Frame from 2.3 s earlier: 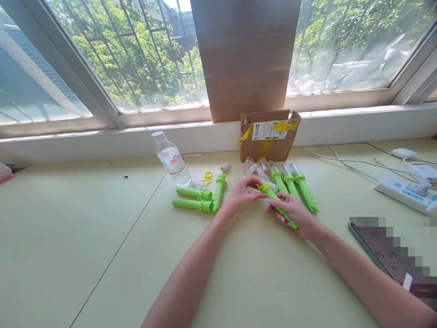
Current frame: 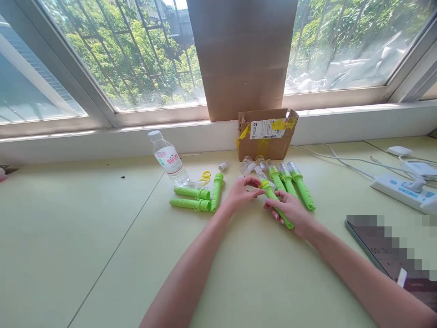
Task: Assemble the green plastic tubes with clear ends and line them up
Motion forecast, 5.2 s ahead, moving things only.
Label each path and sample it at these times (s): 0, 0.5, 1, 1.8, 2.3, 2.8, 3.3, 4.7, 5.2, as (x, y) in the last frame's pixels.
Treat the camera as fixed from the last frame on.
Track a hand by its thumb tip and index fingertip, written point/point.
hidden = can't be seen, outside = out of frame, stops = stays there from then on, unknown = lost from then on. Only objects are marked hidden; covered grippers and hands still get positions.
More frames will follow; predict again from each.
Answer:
right hand: (267, 200)/(270, 197) (270, 192)/(264, 202) (268, 196)/(266, 201) (268, 196)/(268, 200) (270, 195)/(269, 201) (270, 193)/(266, 202) (268, 197)/(270, 201) (268, 198)/(269, 200) (272, 192)/(266, 201)

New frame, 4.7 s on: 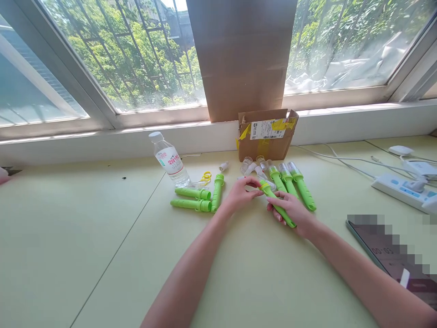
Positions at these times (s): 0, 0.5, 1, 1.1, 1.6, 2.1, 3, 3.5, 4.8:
left hand: (267, 193)/(262, 188) (266, 193)/(262, 188) (265, 194)/(261, 189) (266, 192)/(261, 189) (266, 194)/(261, 190) (267, 193)/(263, 189) (267, 193)/(257, 191) (267, 194)/(254, 191) (263, 186)/(254, 183)

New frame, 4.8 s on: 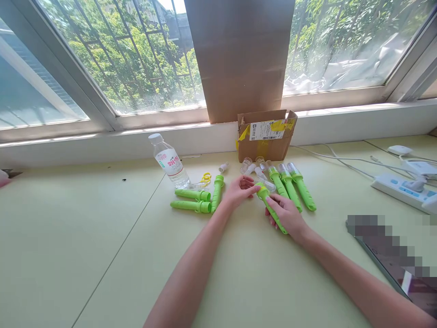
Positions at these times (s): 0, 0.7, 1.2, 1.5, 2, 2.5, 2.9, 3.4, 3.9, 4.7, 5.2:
green plastic tube: (272, 209) (270, 207) (270, 208) (270, 207) (269, 207) (270, 208) (270, 208) (267, 207) (268, 208) (282, 205) (286, 201)
yellow plastic ring: (262, 190) (260, 190) (260, 190) (260, 190) (260, 190) (259, 190) (260, 191) (257, 191) (258, 192) (282, 190) (286, 192)
small white plastic tip: hidden (248, 183) (248, 183) (248, 183) (247, 186) (247, 187) (245, 178) (249, 181) (249, 180) (282, 171) (286, 172)
left hand: (262, 187)/(254, 184) (250, 179)/(247, 184) (247, 181)/(248, 178) (248, 187)/(251, 180) (247, 187)/(247, 184) (249, 188)/(246, 186) (250, 180)/(243, 177) (251, 177)/(243, 171) (253, 183)/(251, 173) (259, 187)/(256, 180) (264, 196)/(263, 177)
right hand: (266, 198)/(266, 207) (266, 198)/(265, 206) (265, 198)/(265, 207) (265, 198)/(265, 206) (265, 198)/(264, 206) (265, 198)/(265, 207) (264, 199)/(264, 207) (263, 200)/(262, 207) (264, 201)/(262, 207) (268, 199)/(276, 209) (271, 196)/(274, 203)

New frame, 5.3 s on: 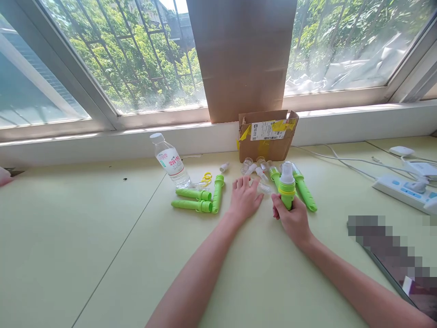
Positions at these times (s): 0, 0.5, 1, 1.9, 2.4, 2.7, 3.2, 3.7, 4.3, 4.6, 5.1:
green plastic tube: (287, 201) (286, 201) (286, 201) (286, 201) (283, 200) (274, 198) (267, 202) (270, 202) (268, 200) stops
yellow plastic ring: (287, 192) (286, 190) (286, 191) (285, 190) (281, 187) (269, 185) (258, 190) (260, 191) (258, 189) (257, 188) (256, 186)
small white plastic tip: (287, 172) (285, 171) (285, 171) (284, 171) (279, 169) (263, 171) (249, 179) (251, 180) (249, 179) stops
clear plastic cap: (264, 189) (256, 180) (244, 177) (250, 183) (244, 176) (237, 173) (235, 173) (248, 176) (246, 176) stops
left hand: (263, 195)/(261, 180) (258, 185)/(254, 182) (252, 179)/(249, 179) (254, 191)/(249, 173) (254, 184)/(241, 168) (243, 173)/(233, 165) (232, 169)/(228, 165) (257, 182)/(246, 167) (254, 180)/(244, 167) stops
right hand: (272, 196)/(275, 203) (272, 196)/(275, 203) (272, 196)/(275, 203) (271, 197)/(275, 203) (269, 198)/(273, 204) (265, 203)/(266, 201) (264, 208)/(260, 203) (264, 207)/(263, 199) (264, 202)/(262, 201) (262, 205)/(267, 196) (264, 203)/(264, 196)

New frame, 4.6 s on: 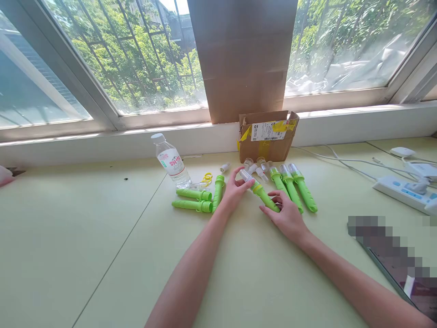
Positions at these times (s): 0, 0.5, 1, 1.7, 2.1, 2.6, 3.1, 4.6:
yellow plastic ring: (257, 189) (256, 187) (254, 186) (250, 182) (251, 183) (251, 184) (249, 183) (255, 188)
small white plastic tip: (249, 179) (248, 178) (245, 177) (241, 177) (242, 177) (242, 177) (239, 178) (246, 179)
clear plastic cap: (246, 176) (245, 175) (242, 174) (238, 174) (238, 174) (240, 174) (237, 176) (244, 177)
left hand: (254, 180)/(246, 168) (252, 179)/(246, 168) (250, 177)/(243, 167) (245, 175)/(237, 166) (246, 175)/(239, 167) (247, 176)/(240, 166) (244, 173)/(241, 170) (249, 176)/(251, 176)
right hand: (262, 205)/(267, 197) (264, 203)/(265, 197) (266, 200)/(265, 197) (270, 198)/(273, 191) (267, 200)/(271, 190) (267, 200)/(267, 200) (270, 202)/(270, 194) (264, 204)/(260, 199)

